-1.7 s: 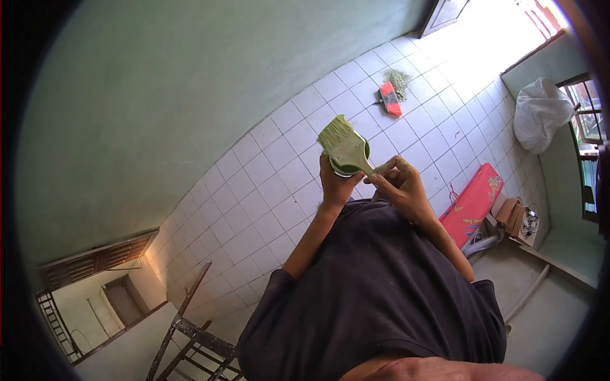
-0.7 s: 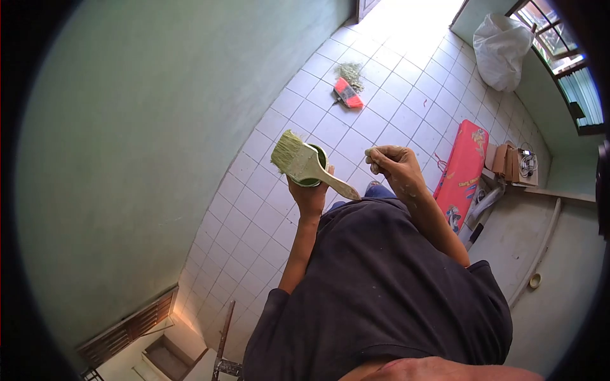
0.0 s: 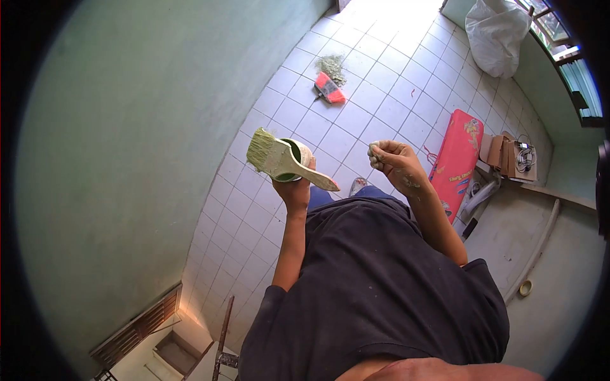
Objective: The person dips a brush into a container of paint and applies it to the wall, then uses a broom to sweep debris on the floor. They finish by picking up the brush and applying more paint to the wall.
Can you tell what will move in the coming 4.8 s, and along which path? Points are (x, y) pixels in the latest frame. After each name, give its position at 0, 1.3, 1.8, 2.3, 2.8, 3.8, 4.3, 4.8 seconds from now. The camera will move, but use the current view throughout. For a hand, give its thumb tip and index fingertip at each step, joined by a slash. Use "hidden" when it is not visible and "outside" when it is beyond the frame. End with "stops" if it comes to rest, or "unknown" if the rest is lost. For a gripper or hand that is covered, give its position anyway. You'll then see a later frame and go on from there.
paintbrush with green paint: (280, 160) (244, 60) (267, 71) (277, 82) stops
white paint container: (295, 158) (256, 68) (274, 77) (282, 86) stops
red and gray broom head: (329, 89) (329, 89) (329, 89) (329, 89) (328, 87) (311, 89) (320, 79) (340, 58)
left hand: (314, 160)/(291, 149) (270, 71)/(257, 73) (283, 80)/(271, 82) (287, 87)/(276, 91) (290, 88)/(280, 88) (303, 85)/(299, 84) stops
right hand: (377, 147)/(371, 150) (311, 48)/(313, 46) (329, 88)/(331, 87) (323, 95)/(316, 91) (325, 98)/(319, 93) (320, 95)/(320, 89) (324, 80)/(327, 78) (340, 50)/(342, 50)

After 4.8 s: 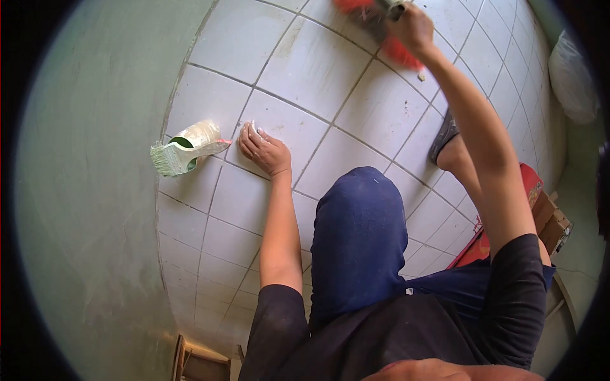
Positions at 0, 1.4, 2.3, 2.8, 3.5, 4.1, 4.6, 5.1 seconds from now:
red and gray broom head: (377, 26) (308, 192) (270, 103) (272, 4) (263, 12) outside outside (312, 40)
right hand: (390, 9)/(394, 8) (375, 188)/(370, 179) (279, 97)/(290, 85) (269, 12)/(289, 10) (268, 6)/(281, 1) outside outside (330, 24)/(340, 34)

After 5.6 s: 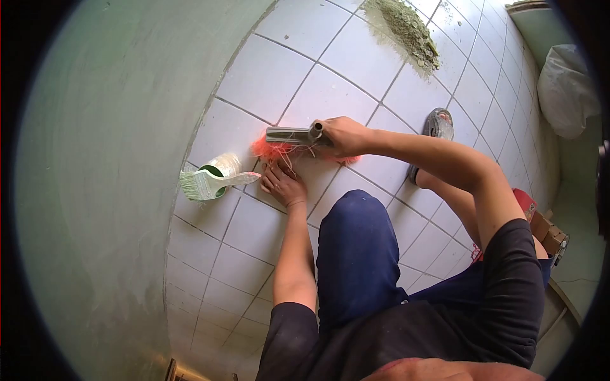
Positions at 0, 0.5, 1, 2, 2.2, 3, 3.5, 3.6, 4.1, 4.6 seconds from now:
red and gray broom head: (298, 144) (366, 0) (334, 173) (428, 172) (420, 91) (400, 21) (312, 42) (325, 15) (307, 30) hidden
small white rag: (274, 164) (276, 164) (275, 166) (277, 166) (320, 114) (328, 95) hidden hidden hidden hidden
left hand: (284, 166)/(275, 160) (284, 164)/(275, 161) (283, 164)/(273, 160) (285, 159)/(273, 158) (328, 109)/(318, 107) (334, 93)/(327, 96) stops
right hand: (316, 146)/(318, 136) outside (385, 170)/(383, 157) (430, 173)/(429, 162) (434, 90)/(435, 83) (407, 10)/(413, 11) (320, 43)/(316, 35) (336, 8)/(341, 7) (317, 22)/(317, 16) unknown

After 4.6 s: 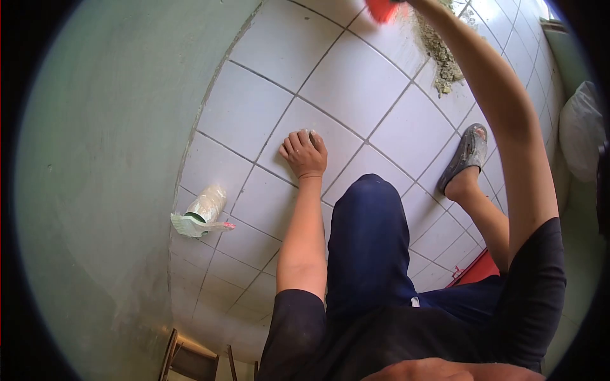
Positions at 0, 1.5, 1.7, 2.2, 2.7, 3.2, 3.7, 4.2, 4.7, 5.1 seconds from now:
red and gray broom head: hidden (395, 123) (415, 218) (444, 46) (399, 119) (342, 92) (351, 94) (340, 69) (397, 14) (339, 56)

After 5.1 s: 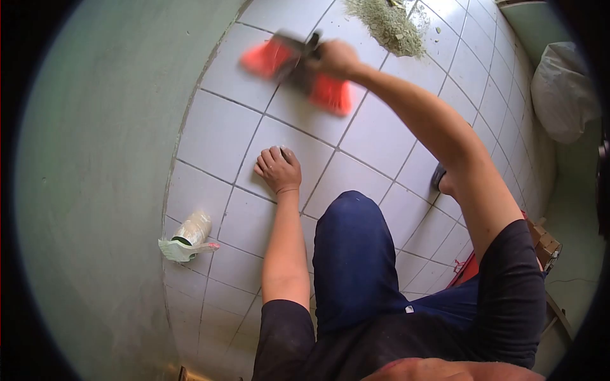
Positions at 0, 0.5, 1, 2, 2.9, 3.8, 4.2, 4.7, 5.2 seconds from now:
red and gray broom head: (297, 70) (362, 56) (328, 111) (280, 134) (339, 48) (327, 78) stops
small white rag: hidden hidden hidden hidden (246, 259) (247, 257) (248, 258) (247, 259) (249, 283)
left hand: (285, 148)/(279, 150) (284, 148)/(279, 152) (284, 148)/(277, 151) (281, 153)/(272, 154) (249, 252)/(247, 256) (249, 251)/(247, 256) (248, 254)/(246, 258) (247, 255)/(247, 259) (246, 279)/(244, 281)
right hand: (307, 61)/(318, 58) (370, 57)/(381, 56) (346, 107)/(354, 102) (295, 136)/(305, 127) (313, 25)/(338, 24) (321, 155)/(323, 152) (247, 148)/(241, 145) (222, 189)/(216, 189) (262, 193)/(250, 179)

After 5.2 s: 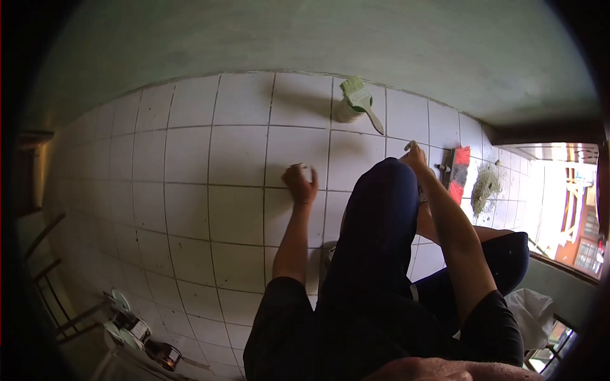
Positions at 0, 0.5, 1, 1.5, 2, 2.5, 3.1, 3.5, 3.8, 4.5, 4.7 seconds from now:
small white rag: (304, 172) (200, 177) (199, 173) (201, 172) (199, 171) (201, 172) (202, 173) (203, 171) (201, 172) hidden hidden
left hand: (311, 167)/(303, 166) (205, 172)/(195, 174) (206, 169)/(192, 169) (209, 170)/(194, 167) (209, 169)/(196, 166) (210, 170)/(195, 165) (210, 171)/(194, 168) (210, 170)/(195, 167) (209, 169)/(194, 166) (252, 178)/(249, 173) (196, 162)/(194, 163)
right hand: (400, 159)/(405, 148) (388, 162)/(389, 156) (421, 107)/(419, 110) (308, 79)/(316, 77) (301, 67)/(309, 69) (319, 45)/(332, 53) (353, 113)/(391, 99) (344, 114)/(381, 90) (350, 112)/(378, 85) (348, 113)/(379, 83) (351, 118)/(388, 91)

